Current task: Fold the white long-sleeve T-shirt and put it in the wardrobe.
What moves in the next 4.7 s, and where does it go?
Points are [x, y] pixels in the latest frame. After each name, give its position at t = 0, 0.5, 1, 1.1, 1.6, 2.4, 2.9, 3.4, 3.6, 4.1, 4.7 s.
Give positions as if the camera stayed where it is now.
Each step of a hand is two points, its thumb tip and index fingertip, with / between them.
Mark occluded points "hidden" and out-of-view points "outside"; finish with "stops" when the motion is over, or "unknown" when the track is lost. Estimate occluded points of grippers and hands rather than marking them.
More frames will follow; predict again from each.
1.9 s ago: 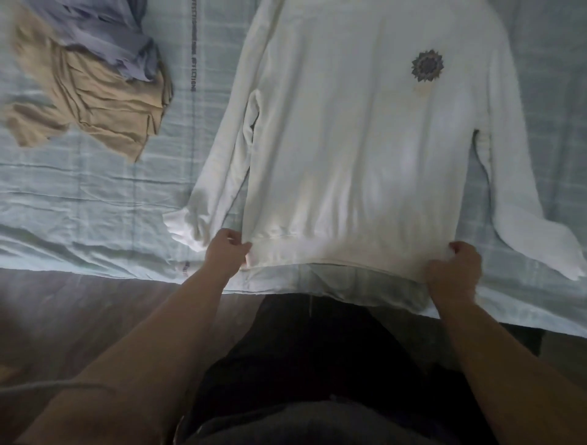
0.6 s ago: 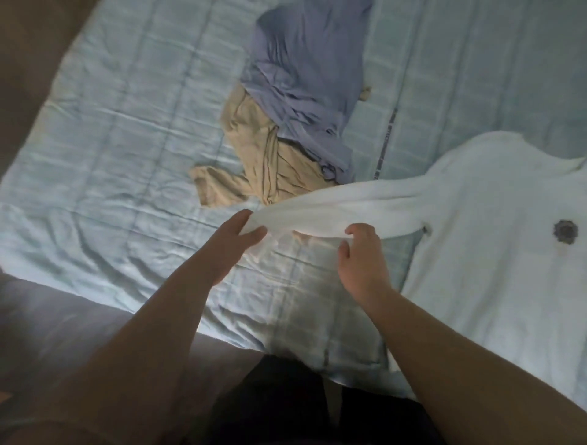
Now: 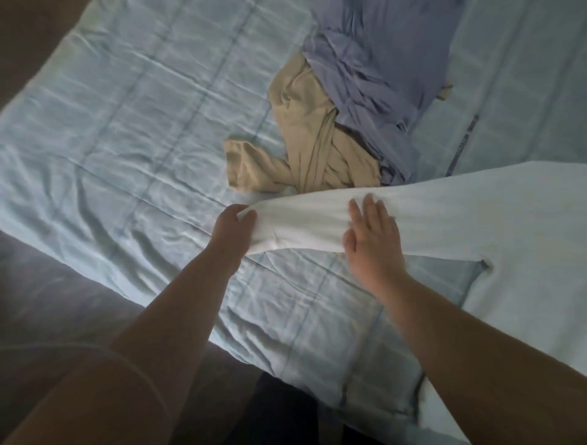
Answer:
white long-sleeve T-shirt: [537, 275] outside outside outside [570, 341] outside outside outside outside outside [586, 317]
left hand: [253, 210]/[254, 207] [360, 217]/[365, 213] [558, 296]/[561, 268] outside outside outside outside outside outside outside outside
right hand: [352, 231]/[357, 201] [411, 228]/[405, 213] outside outside outside outside outside outside outside outside outside

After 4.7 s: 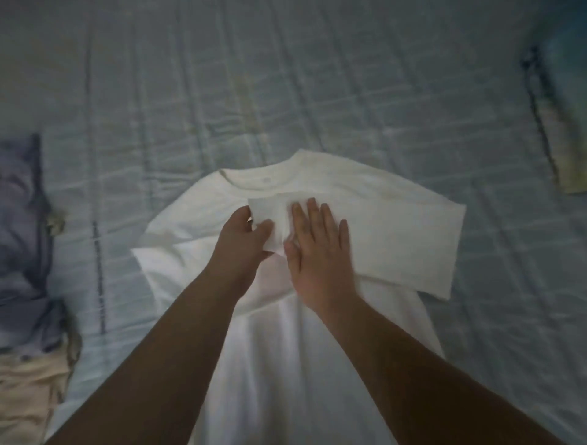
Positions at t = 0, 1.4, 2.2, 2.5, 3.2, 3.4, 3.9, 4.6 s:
white long-sleeve T-shirt: [280, 303] [292, 339] [305, 398] outside [272, 340] [269, 294] [284, 268] [283, 265]
left hand: [267, 227]/[270, 213] outside outside outside [77, 337]/[89, 335] [114, 271]/[119, 259] [180, 250]/[168, 223] [208, 313]/[195, 285]
right hand: [293, 240]/[299, 207] outside/[456, 416] outside outside [420, 236]/[416, 237] [385, 189]/[378, 186] [365, 188]/[365, 169] [371, 267]/[381, 235]

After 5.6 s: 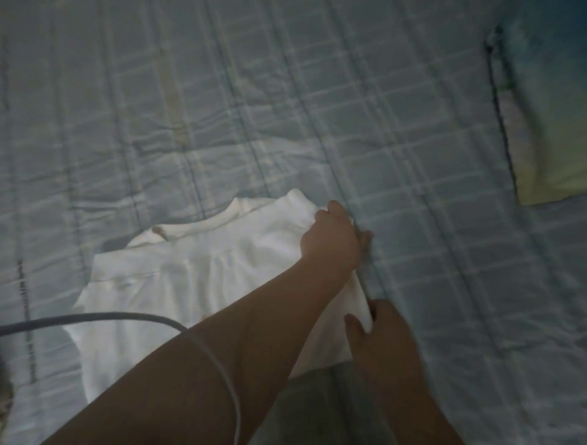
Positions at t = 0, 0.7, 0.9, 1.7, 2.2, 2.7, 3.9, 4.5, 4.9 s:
white long-sleeve T-shirt: [220, 289] [155, 333] [96, 347] [85, 349] [114, 339] [106, 358] [141, 331] [140, 358] [95, 361]
left hand: [368, 229]/[336, 214] [196, 242]/[216, 225] [89, 275]/[106, 243] [43, 366]/[35, 338] [63, 416]/[68, 408] outside/[55, 423] [140, 435]/[121, 368] outside/[105, 397] [32, 436]/[68, 385]
right hand: [347, 314]/[361, 308] [211, 376]/[210, 354] [83, 423]/[69, 388] [108, 387]/[107, 355] [196, 395]/[155, 356] [174, 415]/[162, 370] [207, 405]/[185, 349] [213, 436]/[185, 378] [170, 398]/[150, 365]

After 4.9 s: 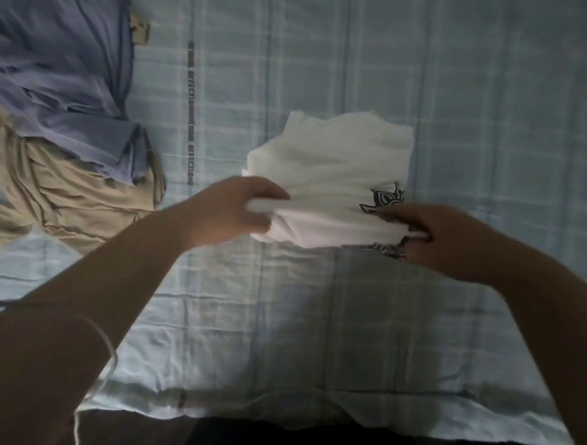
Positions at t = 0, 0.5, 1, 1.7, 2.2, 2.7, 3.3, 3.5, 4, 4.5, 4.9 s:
white long-sleeve T-shirt: [332, 184] [338, 145] [336, 153] [342, 160] [470, 350] hidden hidden hidden hidden hidden hidden
left hand: [269, 227]/[289, 197] [288, 125]/[265, 112] [259, 120]/[259, 138] [283, 137]/[265, 146] [237, 223]/[256, 230] unknown
right hand: [404, 244]/[375, 209] [423, 90]/[401, 121] [408, 121]/[410, 141] [395, 149]/[398, 147] [548, 197]/[510, 176] unknown

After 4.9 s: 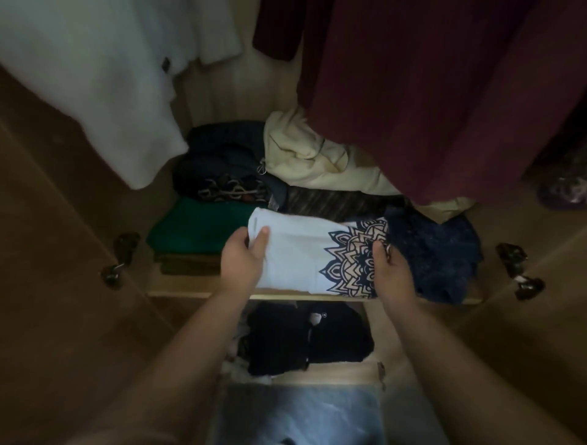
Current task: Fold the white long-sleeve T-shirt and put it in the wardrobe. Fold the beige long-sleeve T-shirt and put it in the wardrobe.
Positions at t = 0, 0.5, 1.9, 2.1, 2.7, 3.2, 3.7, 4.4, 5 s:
white long-sleeve T-shirt: [317, 256] [316, 249] [325, 350] hidden hidden hidden hidden hidden hidden
left hand: [264, 230]/[260, 248] [284, 232]/[270, 215] outside unknown
right hand: [377, 240]/[372, 245] [362, 238]/[368, 227] outside unknown

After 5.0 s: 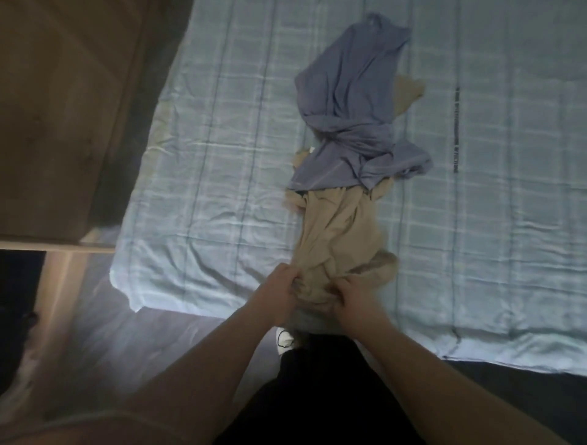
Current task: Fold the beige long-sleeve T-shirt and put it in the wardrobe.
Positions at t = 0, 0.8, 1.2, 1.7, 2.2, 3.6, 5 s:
beige long-sleeve T-shirt: [339, 239] [332, 260] [329, 216] [402, 189] hidden [538, 174] outside
left hand: [298, 295]/[303, 284] [320, 205]/[322, 211] [345, 199]/[358, 187] unknown
right hand: [335, 306]/[329, 293] [324, 202]/[328, 202] [344, 148]/[338, 139] unknown

